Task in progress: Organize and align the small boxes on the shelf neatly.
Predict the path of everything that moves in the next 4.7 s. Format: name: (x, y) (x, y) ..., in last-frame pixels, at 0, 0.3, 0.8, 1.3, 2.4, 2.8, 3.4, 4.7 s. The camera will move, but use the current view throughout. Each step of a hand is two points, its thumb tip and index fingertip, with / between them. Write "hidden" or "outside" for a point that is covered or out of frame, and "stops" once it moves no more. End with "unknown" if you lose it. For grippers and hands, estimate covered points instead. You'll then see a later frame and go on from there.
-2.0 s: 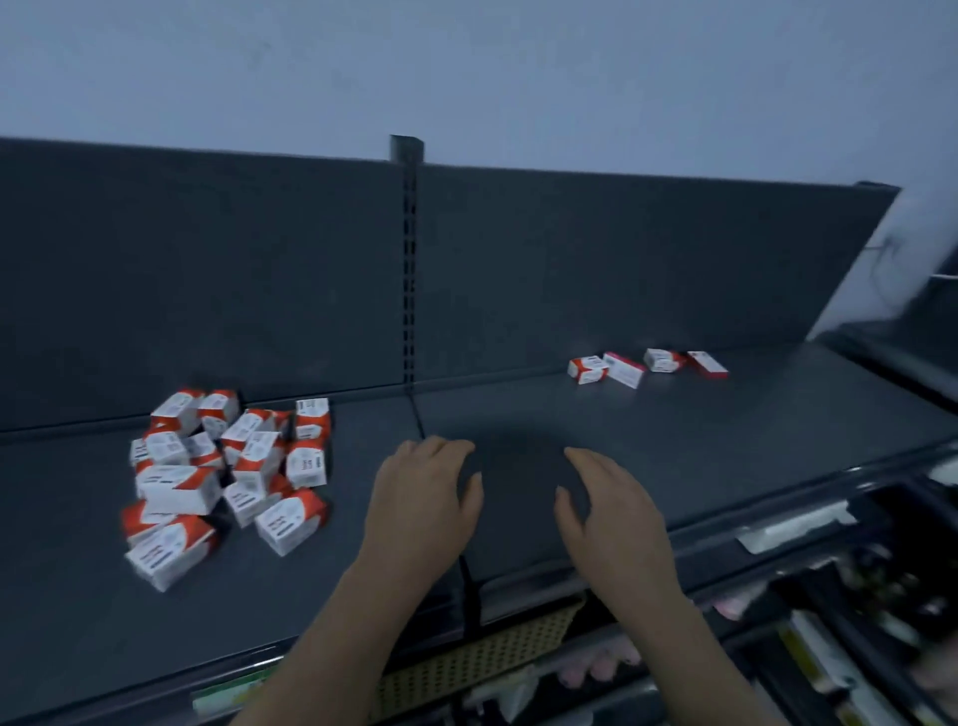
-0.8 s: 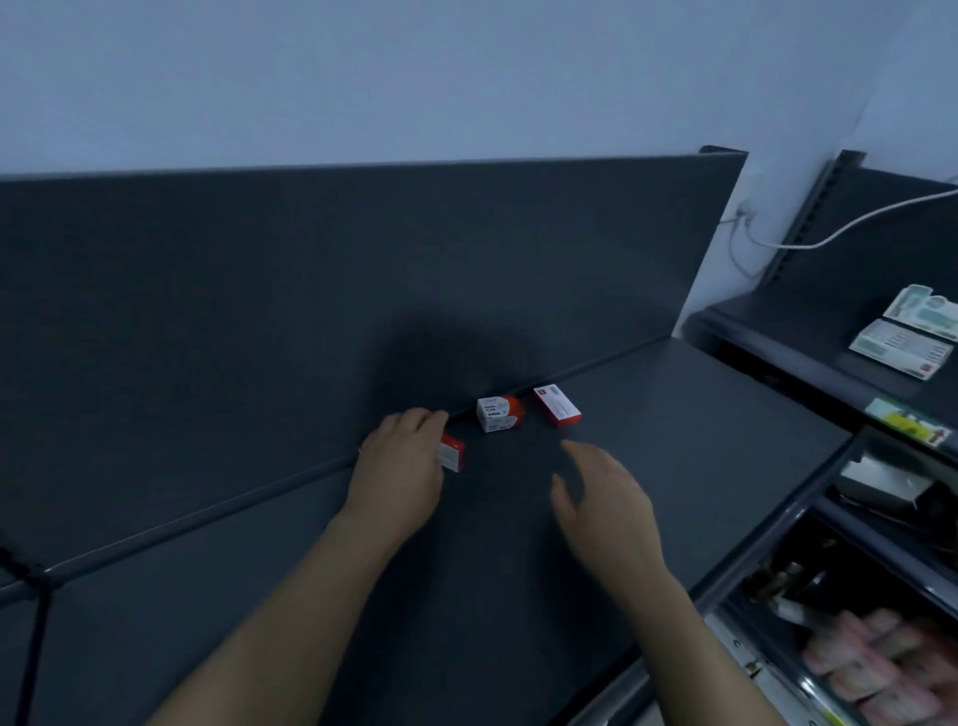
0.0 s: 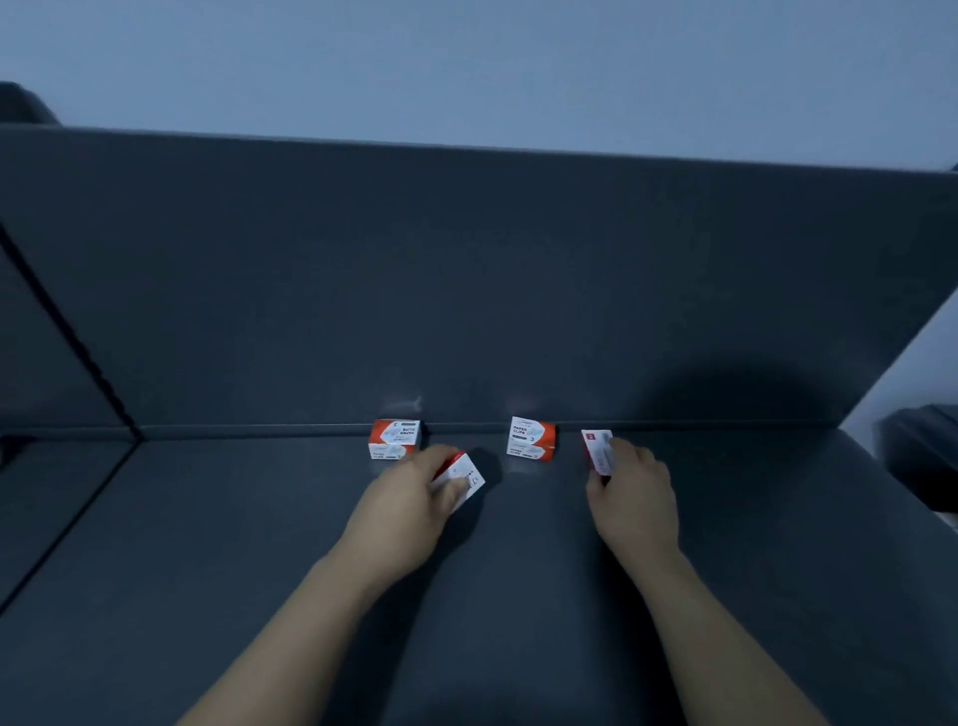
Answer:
flat red and white staple box: (461, 477) (412, 491) (64, 595) outside outside outside outside outside
flat red and white staple box: (599, 451) (552, 431) (252, 508) outside outside outside outside hidden
left hand: (460, 475)/(468, 464) (416, 516)/(416, 452) (74, 622)/(91, 544) outside outside outside outside outside
right hand: (600, 474)/(612, 448) (562, 460)/(558, 424) (266, 539)/(255, 488) outside outside outside outside outside

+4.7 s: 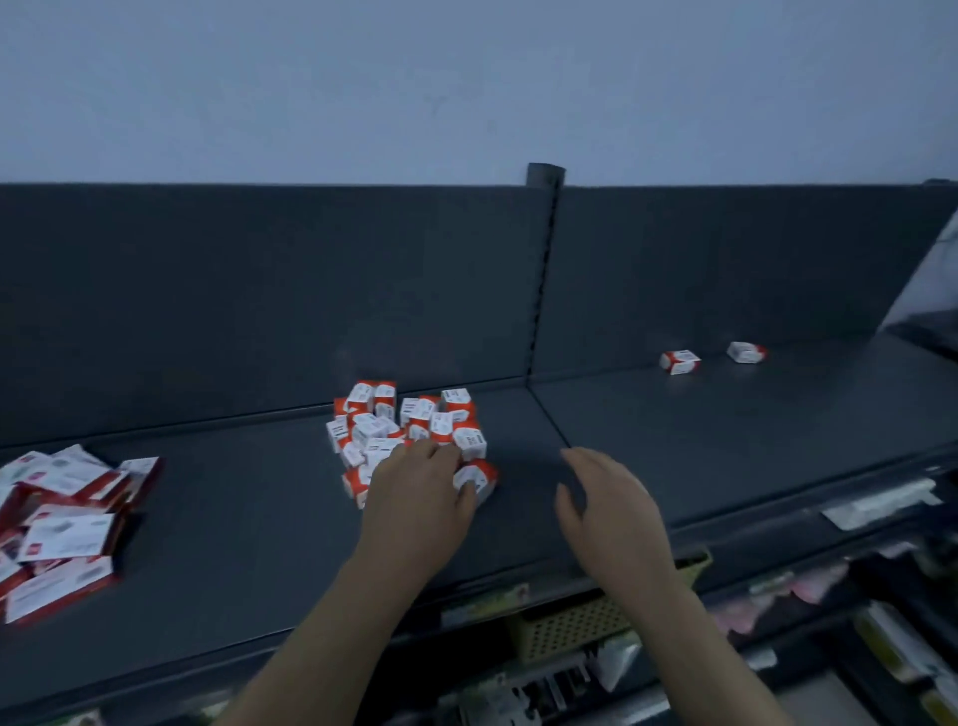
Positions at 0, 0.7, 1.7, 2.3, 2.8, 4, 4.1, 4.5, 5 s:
orange and white paper clip box: (680, 361) (680, 361) (691, 362) (700, 371) (647, 395) (472, 446) (477, 445) (458, 456) hidden
orange and white paper clip box: (745, 352) (745, 352) (745, 352) (740, 359) (683, 372) (511, 444) stops
left hand: (471, 470)/(463, 455) (719, 421)/(696, 404) (708, 359)/(692, 347) (721, 365)/(697, 356) (668, 388)/(645, 382) (486, 444)/(452, 425) (481, 439)/(450, 426) (367, 450)/(332, 434) (83, 565)/(28, 539)
right hand: (559, 482)/(564, 443) (799, 449)/(792, 426) (794, 364)/(787, 351) (749, 363)/(745, 341) (687, 380)/(681, 365) (511, 437)/(500, 411) (507, 426)/(495, 403) (425, 413)/(409, 393) (203, 494)/(201, 454)

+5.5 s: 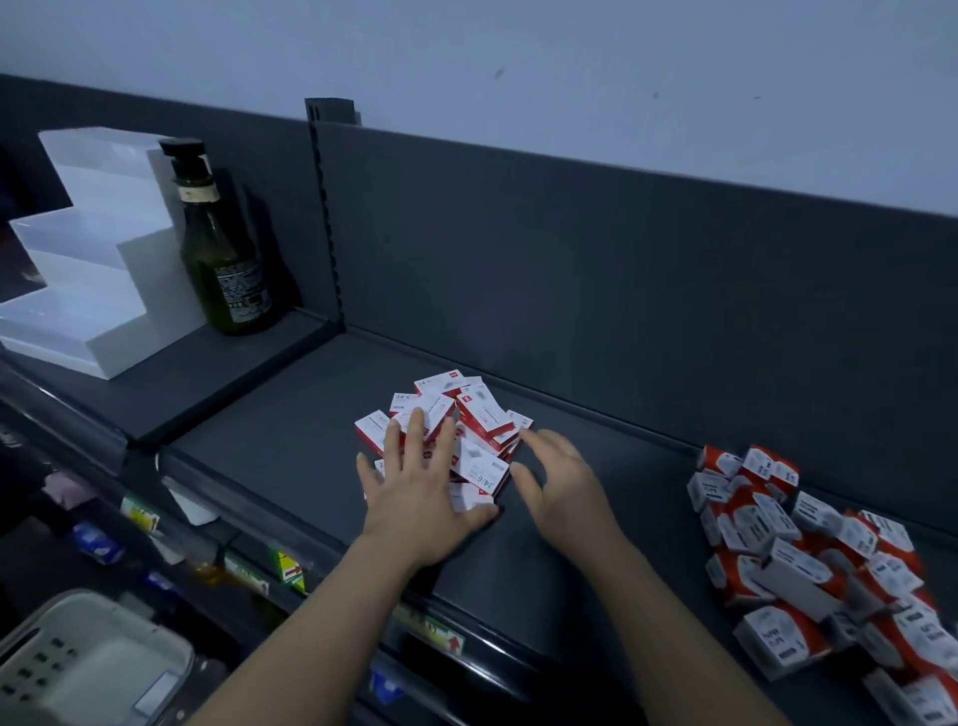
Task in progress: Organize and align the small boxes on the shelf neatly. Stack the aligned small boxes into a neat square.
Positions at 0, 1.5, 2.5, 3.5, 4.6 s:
flat red and white staple box: (484, 410) (531, 435) (614, 485) (571, 486) (429, 474)
flat red and white staple box: hidden (460, 433) (542, 454) (520, 456) (430, 455)
left hand: (503, 500)/(448, 411) (466, 443)/(464, 419) (530, 429)/(548, 434) (503, 442)/(518, 428) (417, 470)/(426, 439)
right hand: (517, 463)/(515, 426) (538, 461)/(545, 439) (626, 500)/(635, 482) (592, 495)/(586, 484) (478, 457)/(480, 437)

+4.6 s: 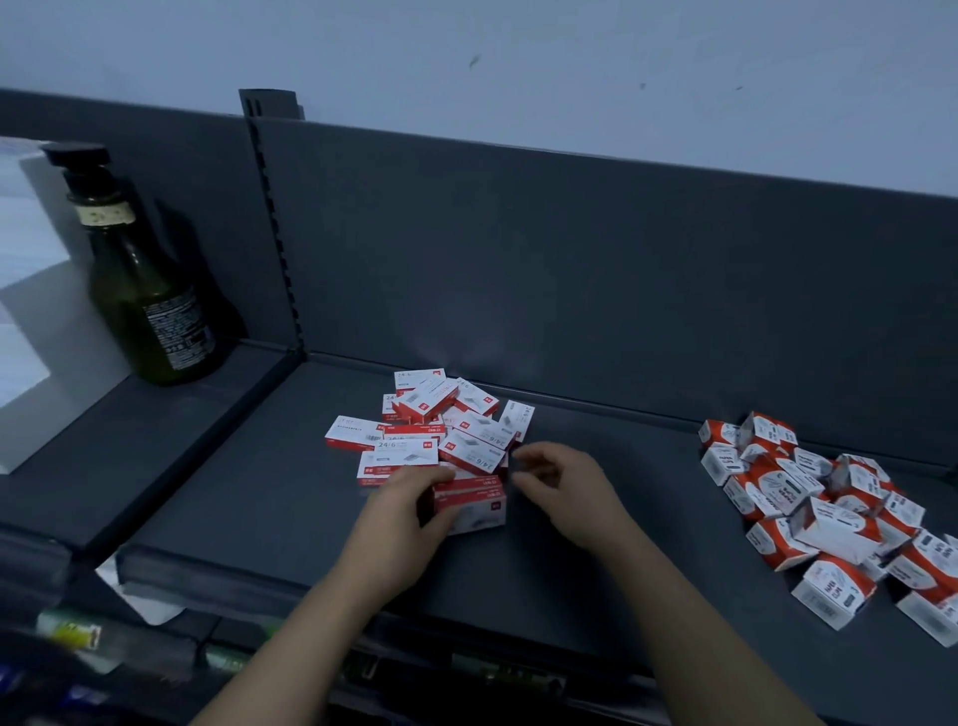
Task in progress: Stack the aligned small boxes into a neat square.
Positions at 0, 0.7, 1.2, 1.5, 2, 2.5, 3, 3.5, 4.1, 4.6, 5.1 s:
flat red and white staple box: (473, 507) (502, 504) (526, 499) (563, 483) (567, 454) (570, 450) (573, 447) (590, 427) (586, 419) stops
flat red and white staple box: (467, 486) (496, 486) (519, 482) (556, 470) (567, 444) (573, 439) (576, 437) (592, 418) (585, 410) stops
flat red and white staple box: (472, 452) (554, 498) (586, 500) (589, 508) (564, 469) (566, 466) (567, 458) (586, 436) (585, 429) stops
flat red and white staple box: (481, 428) (481, 428) (481, 428) (481, 428) (495, 434) (513, 418) (558, 480) (581, 453) (584, 447) (582, 443) (581, 439)
flat red and white staple box: (515, 419) (515, 419) (515, 419) (515, 419) (515, 419) (515, 419) (515, 419) (526, 414) (550, 426) (583, 473) (580, 452)
left hand: (457, 505)/(458, 469) (494, 504)/(487, 467) (505, 507)/(509, 467) (533, 490)/(543, 454) (476, 426)/(499, 391) (527, 431)/(525, 374) (558, 478)/(549, 467) (534, 417)/(525, 408) (555, 433)/(544, 413) (579, 465)/(565, 460) (569, 456)/(553, 398)
right hand: (515, 477)/(511, 455) (554, 513)/(576, 507) (565, 533)/(577, 457) (604, 516)/(602, 494) (563, 486)/(570, 447) (587, 502)/(588, 436) (587, 510)/(590, 436) (587, 466)/(608, 415) (592, 466)/(600, 407) (594, 468)/(600, 411) (589, 480)/(599, 412)

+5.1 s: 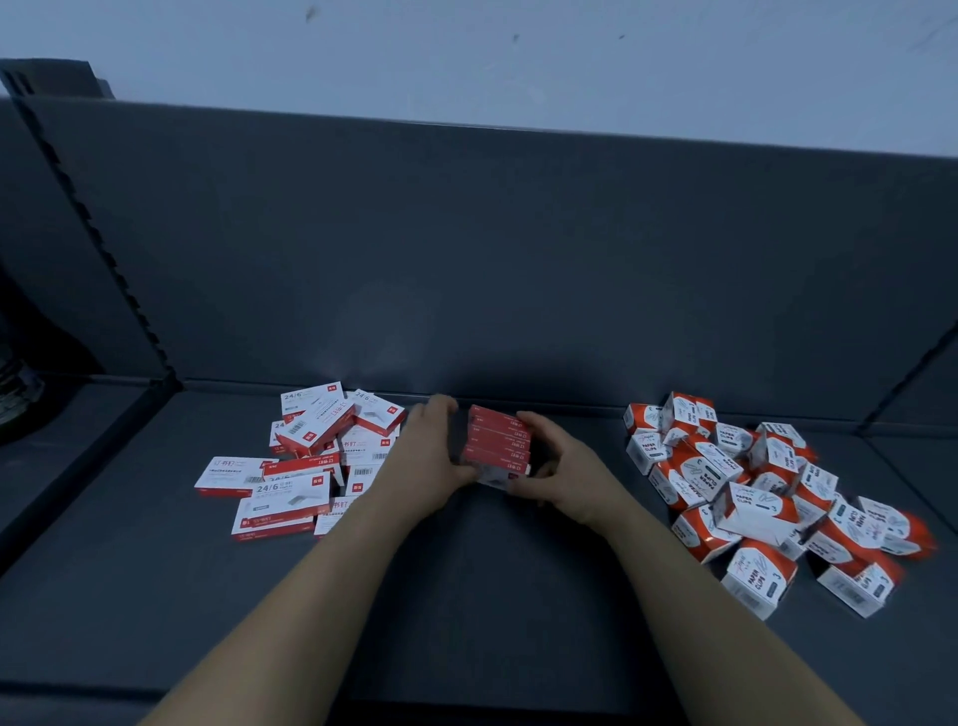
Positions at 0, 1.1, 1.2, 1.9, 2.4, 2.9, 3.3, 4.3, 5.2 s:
flat red and white staple box: (498, 415) (476, 424) stops
flat red and white staple box: (493, 466) (468, 488) stops
flat red and white staple box: (334, 516) (312, 583) (297, 592) (330, 542) (380, 553) (407, 549) hidden hidden hidden
flat red and white staple box: (364, 476) (380, 486) (375, 484) (460, 539) (477, 548) (473, 542) (455, 516) (457, 511) (453, 494)
left hand: (484, 468)/(463, 405) (335, 577)/(345, 524) (315, 583)/(331, 525) (316, 505)/(345, 525) (375, 529)/(376, 513) (404, 533)/(404, 491) (458, 554)/(473, 477) (449, 554)/(460, 481) (455, 534)/(461, 468)
right hand: (509, 491)/(517, 412) (401, 515)/(394, 458) (395, 513)/(390, 455) (491, 521)/(475, 548) (500, 550)/(492, 518) (489, 527)/(483, 507) (482, 500)/(473, 483) (493, 481)/(477, 490) (501, 499)/(478, 476)

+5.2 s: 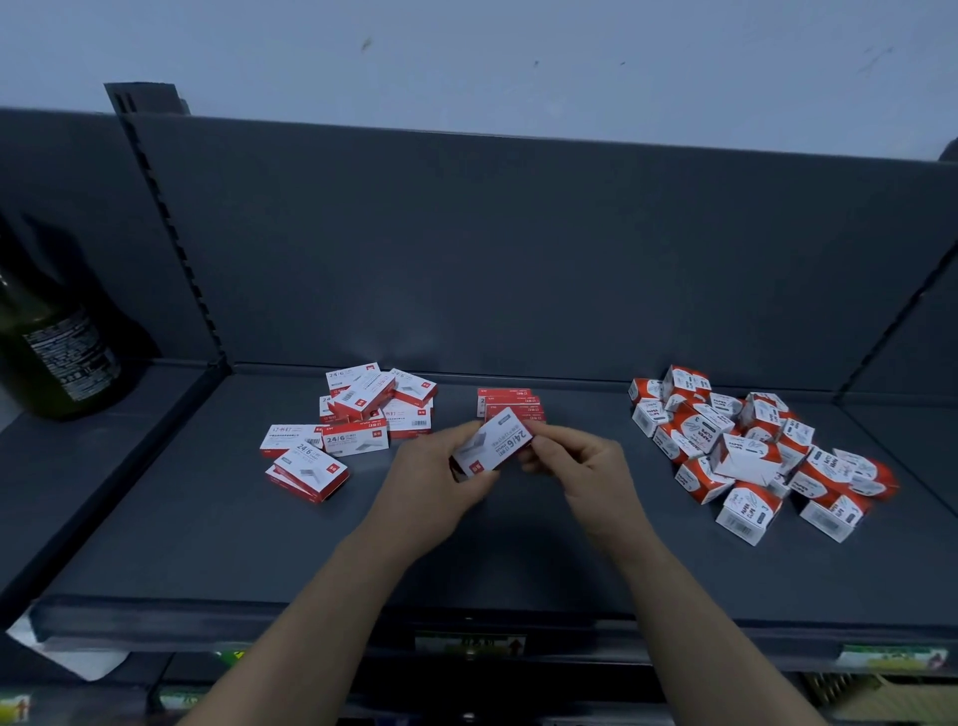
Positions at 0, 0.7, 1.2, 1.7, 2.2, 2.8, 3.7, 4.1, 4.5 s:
flat red and white staple box: (364, 394) (364, 394) (364, 394) (364, 394) (364, 394) (364, 394) (370, 389) (373, 351) (488, 385)
flat red and white staple box: (509, 398) (509, 398) (509, 398) (514, 397) (514, 396) (472, 469) (451, 487) stops
flat red and white staple box: (504, 392) (504, 392) (504, 392) (513, 389) (512, 387) (472, 458) (450, 474) stops
flat red and white staple box: (513, 404) (513, 404) (513, 404) (517, 408) (514, 405) (471, 480) (450, 502) stops
flat red and white staple box: (522, 412) (522, 412) (522, 412) (519, 420) (518, 416) (471, 493) (449, 517) stops
flat red and white staple box: (507, 431) (507, 431) (507, 431) (521, 426) (517, 424) (470, 505) (448, 532) stops
flat red and white staple box: hidden (462, 477) (516, 443) (519, 443) (515, 440) (470, 521) (446, 550) stops
flat red and white staple box: (491, 443) (551, 486) (516, 465) (519, 453) (515, 454) (469, 542) (444, 572) stops
flat red and white staple box: (412, 386) (412, 386) (412, 386) (412, 386) (412, 386) (412, 386) (412, 386) (433, 385) (543, 416)
left hand: (498, 469)/(500, 417) (442, 478)/(453, 457) (471, 438)/(487, 425) (500, 394)/(495, 385) (520, 407)/(490, 381) (446, 548)/(451, 445) (371, 405)/(350, 399) (349, 342)/(359, 374) (469, 375)/(470, 396)
right hand: (535, 442)/(517, 420) (547, 497)/(539, 481) (523, 479)/(543, 423) (507, 471)/(549, 383) (512, 473)/(543, 373) (483, 570)/(488, 445) (430, 405)/(434, 382) (441, 392)/(447, 378) (548, 423)/(541, 406)

